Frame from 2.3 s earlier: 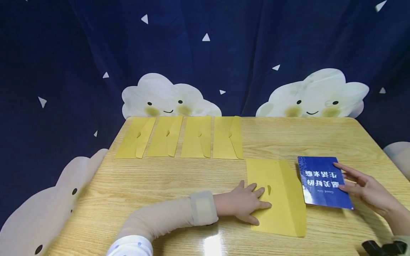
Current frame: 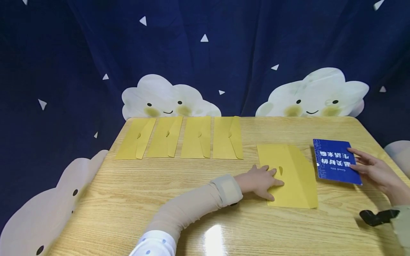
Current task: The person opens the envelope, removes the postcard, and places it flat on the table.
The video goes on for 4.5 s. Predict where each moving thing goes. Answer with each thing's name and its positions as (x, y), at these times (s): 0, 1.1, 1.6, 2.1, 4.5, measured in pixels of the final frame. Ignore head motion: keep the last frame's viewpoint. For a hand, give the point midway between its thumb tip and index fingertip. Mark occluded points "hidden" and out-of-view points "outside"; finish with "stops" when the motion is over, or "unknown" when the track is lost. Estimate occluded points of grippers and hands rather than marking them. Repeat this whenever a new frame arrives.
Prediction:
yellow envelope: (286, 174) hidden (293, 156) (293, 156) hidden
blue postcard with white text: hidden (340, 152) (340, 153) (341, 155) (354, 137)

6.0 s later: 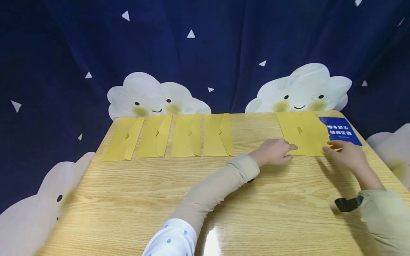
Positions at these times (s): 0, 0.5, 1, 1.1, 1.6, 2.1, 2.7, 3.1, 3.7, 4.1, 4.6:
left hand: (297, 153) (285, 158) (267, 163) (263, 163) (245, 160) (228, 147) (215, 137) (214, 138) (214, 141) (215, 143) (217, 145)
right hand: (326, 146) (306, 152) (288, 157) (284, 158) (267, 157) (251, 147) (239, 139) (232, 139) (230, 142) unknown

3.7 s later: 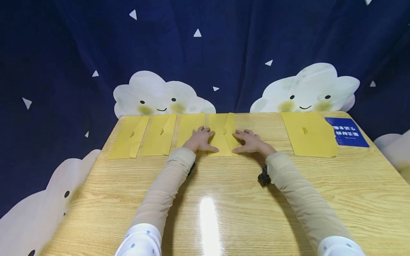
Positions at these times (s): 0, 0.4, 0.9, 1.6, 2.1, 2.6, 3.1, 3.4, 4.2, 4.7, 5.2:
yellow envelope: (223, 134) (224, 135) (225, 138) (227, 142) (229, 145) (231, 149) (233, 153) (235, 155) (238, 162) (239, 167) (240, 172)
left hand: (219, 141) (220, 143) (221, 145) (224, 149) (226, 153) unknown

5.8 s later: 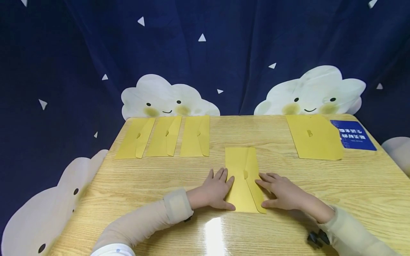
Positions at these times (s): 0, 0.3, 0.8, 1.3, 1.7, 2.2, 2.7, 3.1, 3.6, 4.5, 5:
right hand: (259, 191) (260, 177) (254, 176) (254, 176) unknown

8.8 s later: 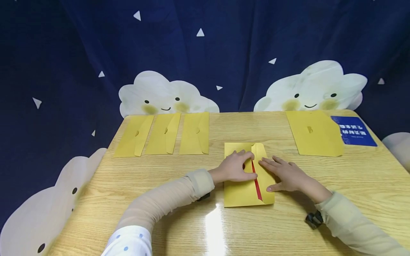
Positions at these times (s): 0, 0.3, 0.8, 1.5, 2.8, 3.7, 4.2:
red postcard with white text: (256, 182) (256, 182) (256, 182) (258, 179) (263, 175) (265, 173) (266, 172)
right hand: (264, 175) (261, 177) (261, 181) (263, 178) (266, 174) (272, 166) (272, 167)

